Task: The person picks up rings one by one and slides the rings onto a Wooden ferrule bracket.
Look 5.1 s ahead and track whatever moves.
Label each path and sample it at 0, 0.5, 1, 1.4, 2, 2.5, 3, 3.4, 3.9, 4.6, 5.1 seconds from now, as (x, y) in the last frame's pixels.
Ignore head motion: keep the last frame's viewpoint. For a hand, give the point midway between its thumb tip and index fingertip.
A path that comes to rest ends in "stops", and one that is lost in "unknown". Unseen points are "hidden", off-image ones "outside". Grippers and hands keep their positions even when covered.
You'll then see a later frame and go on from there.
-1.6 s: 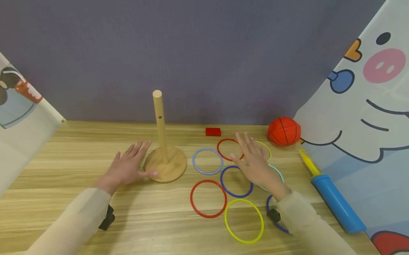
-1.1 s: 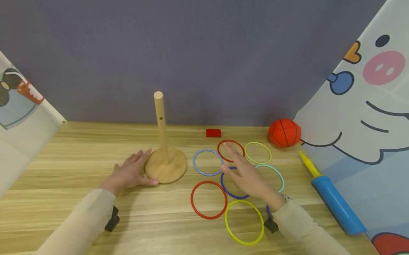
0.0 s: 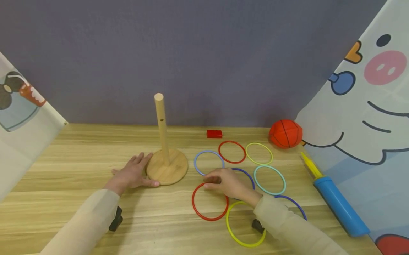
large red plastic ring: (210, 201) (211, 202) (206, 202) (205, 199) (205, 181) (201, 153) (183, 123) (165, 105) (169, 122) (170, 151) (168, 161)
right hand: (205, 184) (209, 187) (207, 186) (208, 184) (212, 164) (210, 134) (193, 102) (178, 86) (179, 106) (179, 137) (177, 149)

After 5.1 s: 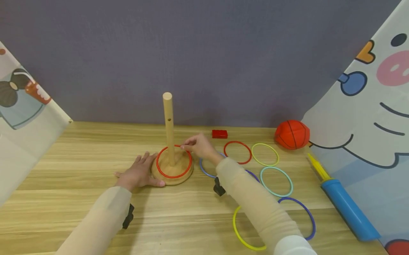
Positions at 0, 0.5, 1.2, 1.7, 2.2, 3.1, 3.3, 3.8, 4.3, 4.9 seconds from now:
right hand: (182, 148) (180, 152) (184, 148) (201, 146) (222, 151) (253, 172) (257, 178) (260, 191) (256, 203) (256, 208)

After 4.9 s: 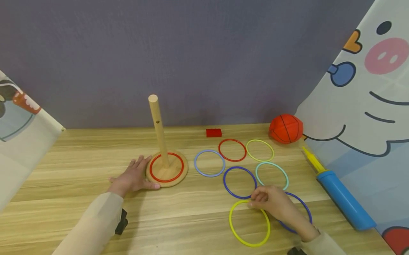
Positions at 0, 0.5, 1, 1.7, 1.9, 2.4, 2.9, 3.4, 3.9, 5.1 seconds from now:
large yellow plastic ring: (250, 222) (248, 224) (244, 220) (232, 200) (226, 192) (207, 167) (187, 140) (161, 112) (160, 122) (166, 163)
right hand: (252, 205) (252, 207) (249, 201) (237, 179) (231, 171) (213, 146) (196, 117) (176, 91) (173, 107) (176, 150)

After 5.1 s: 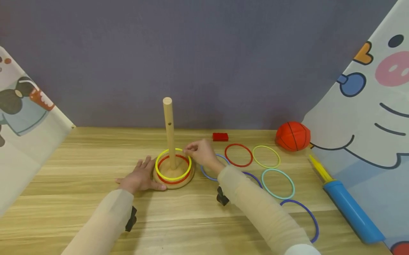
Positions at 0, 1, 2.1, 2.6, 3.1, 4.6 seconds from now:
right hand: (184, 152) (183, 157) (245, 165) (271, 176) (297, 190) (299, 204)

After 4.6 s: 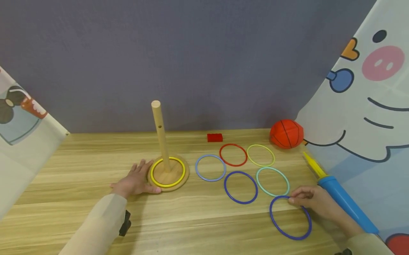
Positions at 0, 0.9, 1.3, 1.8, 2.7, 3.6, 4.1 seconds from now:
large dark blue plastic ring: (290, 217) (277, 200) (261, 187) (236, 171) (187, 129) (165, 128) (163, 151)
right hand: (293, 202) (283, 183) (267, 170) (242, 152) (195, 107) (172, 112) (171, 135)

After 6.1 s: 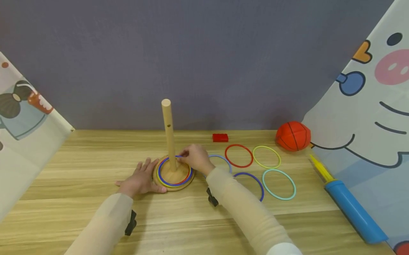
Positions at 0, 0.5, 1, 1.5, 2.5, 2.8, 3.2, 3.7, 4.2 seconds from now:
right hand: (178, 159) (177, 158) (187, 155) (205, 154) (245, 168) (245, 172) (245, 173) (246, 175) (249, 173)

